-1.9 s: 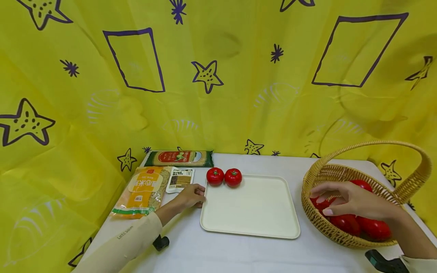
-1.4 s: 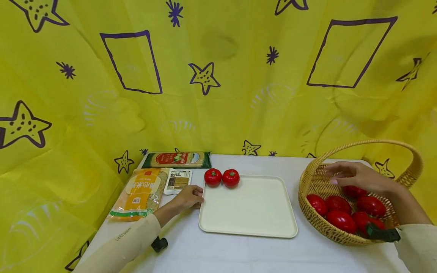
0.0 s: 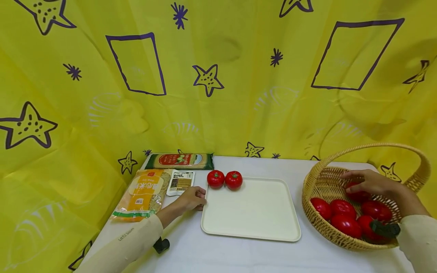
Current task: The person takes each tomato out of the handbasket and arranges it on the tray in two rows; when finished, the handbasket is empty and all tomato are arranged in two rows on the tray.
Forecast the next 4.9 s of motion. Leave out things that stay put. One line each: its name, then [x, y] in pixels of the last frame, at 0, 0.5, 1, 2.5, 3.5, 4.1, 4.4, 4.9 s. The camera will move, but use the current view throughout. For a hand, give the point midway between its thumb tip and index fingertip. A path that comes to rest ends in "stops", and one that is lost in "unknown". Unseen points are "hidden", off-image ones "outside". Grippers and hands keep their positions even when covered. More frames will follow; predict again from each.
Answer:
red tomato: [357, 192] [350, 190] [346, 188] [344, 180] [339, 194] [330, 202] [321, 202] [308, 206]
right hand: [348, 185] [347, 188] [345, 186] [347, 175] [338, 186] [330, 197] [320, 199] [304, 206]

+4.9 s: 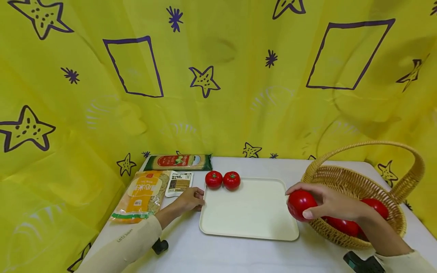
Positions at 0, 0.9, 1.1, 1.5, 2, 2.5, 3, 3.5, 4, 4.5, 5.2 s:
red tomato: [302, 205] [277, 191] [272, 189] [266, 185] [263, 181] [259, 179] [258, 177] [253, 178] [252, 180] stops
right hand: [300, 204] [275, 188] [272, 187] [266, 183] [262, 178] [257, 177] [255, 174] [251, 177] stops

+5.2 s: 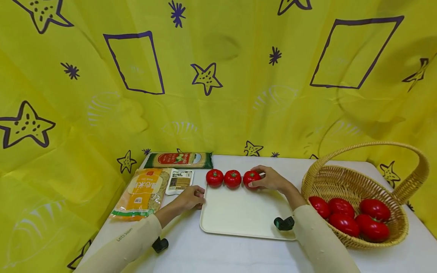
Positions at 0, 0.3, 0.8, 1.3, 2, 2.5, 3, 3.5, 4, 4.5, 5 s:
right hand: [253, 178] [253, 179] [255, 177] [258, 176] [270, 194] [302, 210] [325, 194] [321, 194] [320, 200] [319, 203] [321, 204]

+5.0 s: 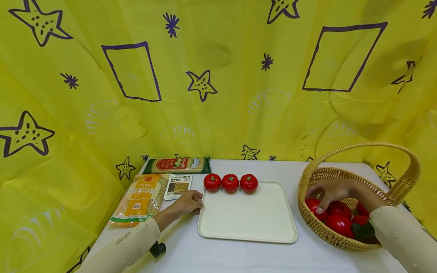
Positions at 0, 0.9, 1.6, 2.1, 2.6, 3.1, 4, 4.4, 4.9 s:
red tomato: [315, 209] [318, 202] [322, 198] [325, 198] [327, 207] [324, 217] [301, 223] [293, 223] [285, 223]
right hand: [317, 206] [318, 198] [324, 192] [328, 191] [331, 201] [328, 215] [304, 220] [298, 224] [288, 222]

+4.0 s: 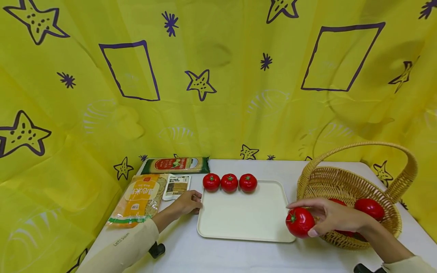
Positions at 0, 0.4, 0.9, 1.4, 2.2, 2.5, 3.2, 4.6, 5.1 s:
red tomato: [300, 222] [293, 222] [285, 222] [280, 219] [272, 212] [269, 205] [265, 195] [269, 188] [269, 185]
right hand: [304, 219] [297, 223] [288, 222] [281, 218] [272, 209] [269, 204] [264, 192] [271, 186] [273, 182]

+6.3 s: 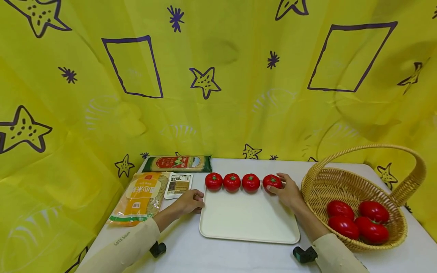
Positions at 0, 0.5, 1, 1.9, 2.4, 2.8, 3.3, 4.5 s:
red tomato: [340, 210] [340, 210] [340, 210] [340, 210] [340, 210] [339, 210] [337, 206] [332, 199]
right hand: [277, 180] [275, 179] [270, 199] [327, 203] [338, 197] [341, 205] [339, 204] [336, 199]

